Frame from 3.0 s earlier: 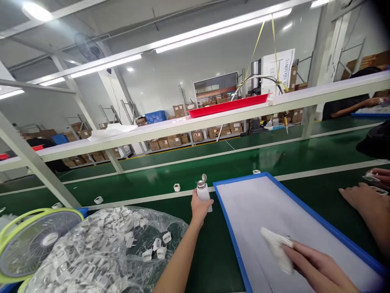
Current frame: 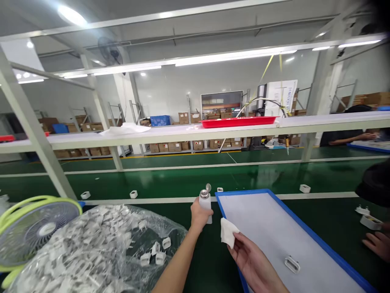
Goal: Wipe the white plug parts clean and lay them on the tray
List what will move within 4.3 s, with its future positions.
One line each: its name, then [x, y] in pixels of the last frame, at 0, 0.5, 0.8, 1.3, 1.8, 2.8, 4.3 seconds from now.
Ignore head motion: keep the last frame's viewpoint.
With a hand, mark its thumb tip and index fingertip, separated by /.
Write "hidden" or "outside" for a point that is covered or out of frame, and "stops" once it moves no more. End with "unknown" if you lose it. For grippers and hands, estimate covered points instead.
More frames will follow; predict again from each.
white wiping cloth: [229, 232] [223, 253] [219, 269] outside [218, 282] [199, 271] [205, 265]
white plug part: [166, 243] [166, 243] [166, 242] [165, 242] [198, 271] [194, 272] hidden
left hand: [210, 213]/[206, 201] [191, 230]/[192, 221] [168, 240]/[165, 242] [165, 253]/[174, 251] [193, 286]/[202, 259] [186, 277]/[199, 267] unknown

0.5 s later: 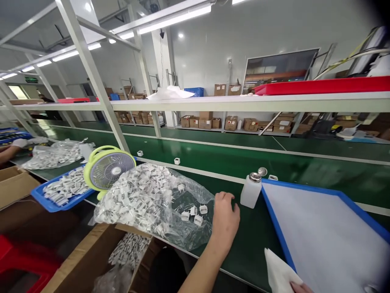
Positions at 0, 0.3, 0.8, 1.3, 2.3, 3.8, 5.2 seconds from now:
white wiping cloth: [278, 242] [271, 254] [259, 276] [266, 264] [241, 244] [262, 249] outside
white plug part: [204, 209] [203, 208] [203, 205] [237, 242] [231, 240] hidden [331, 245]
left hand: [233, 205]/[234, 196] [206, 205]/[203, 206] [204, 215]/[211, 216] [232, 252]/[243, 234] [224, 242]/[238, 239] unknown

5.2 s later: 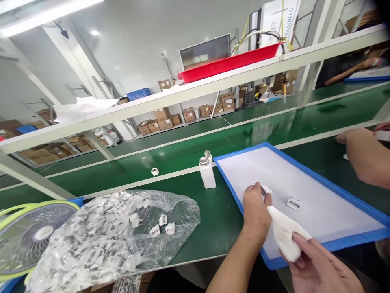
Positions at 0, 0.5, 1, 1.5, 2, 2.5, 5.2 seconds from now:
white wiping cloth: [285, 231] [259, 230] [237, 230] [215, 226] [216, 229] [213, 229] hidden
white plug part: [170, 229] [189, 230] [210, 231] [210, 229] [209, 229] [208, 239] [199, 239]
left hand: [269, 198]/[266, 185] [174, 224]/[173, 220] [208, 238]/[213, 226] [207, 239]/[218, 227] [206, 235]/[218, 226] [200, 248]/[210, 233] [206, 243]/[202, 232]

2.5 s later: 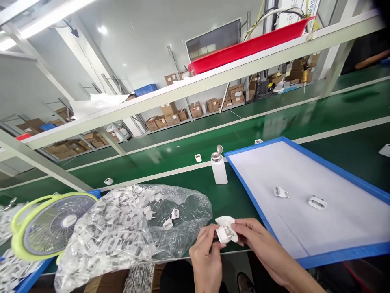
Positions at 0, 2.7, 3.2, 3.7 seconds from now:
white wiping cloth: [227, 225] hidden [225, 238] [246, 224]
white plug part: [223, 234] [215, 236] [215, 235] [222, 244]
left hand: [214, 243]/[224, 229] [223, 240]/[216, 228] [220, 241]/[214, 230] [230, 251]/[223, 233]

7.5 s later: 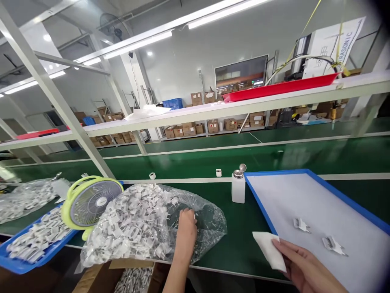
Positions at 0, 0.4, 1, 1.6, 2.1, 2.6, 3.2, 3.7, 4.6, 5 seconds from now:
white wiping cloth: [269, 249] [260, 178] [253, 182] [251, 185] [250, 186] [250, 188] [258, 189] [283, 220] [246, 245] [243, 245]
white dispenser bottle with metal lid: [238, 187] [238, 187] [239, 183] [234, 176] [234, 174] [233, 177] [234, 181] [232, 182] stops
white plug part: [195, 218] [249, 243] [251, 241] [251, 241] [251, 241] [251, 241] [251, 241] [251, 241] [235, 246] [234, 243]
left hand: [192, 221]/[199, 217] [247, 251]/[251, 237] [246, 191]/[241, 179] [231, 179]/[239, 168] [233, 176]/[241, 168] [233, 179]/[240, 171] [241, 188]/[238, 177] [238, 193]/[225, 177] [228, 249]/[242, 239] [228, 247]/[241, 238]
right hand: [272, 243]/[272, 243] [264, 174]/[262, 174] [255, 174]/[252, 174] [260, 177]/[254, 176] [260, 178]/[254, 176] [258, 179]/[252, 178] [268, 182]/[262, 181] [291, 215]/[287, 210] [245, 263]/[236, 244] [247, 265]/[234, 244]

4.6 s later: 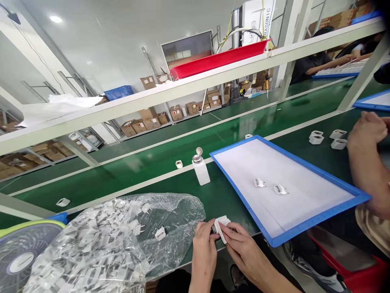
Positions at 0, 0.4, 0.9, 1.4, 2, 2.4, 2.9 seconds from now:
white wiping cloth: [222, 226] [220, 227] [219, 223] [214, 223] [217, 226] [220, 236] [213, 257]
white plug part: [214, 229] [213, 227] [214, 227] [212, 228] [213, 237] [202, 234] [201, 235]
left hand: [209, 235]/[219, 220] [208, 234]/[218, 220] [207, 234]/[218, 220] [208, 234]/[217, 220] [204, 243]/[209, 229] [197, 242]/[200, 227] [200, 239]/[196, 228]
right hand: [225, 243]/[214, 230] [226, 243]/[212, 231] [223, 238]/[209, 227] [217, 230]/[207, 227] [223, 226]/[216, 230] [227, 230]/[218, 235] [229, 268]/[209, 254]

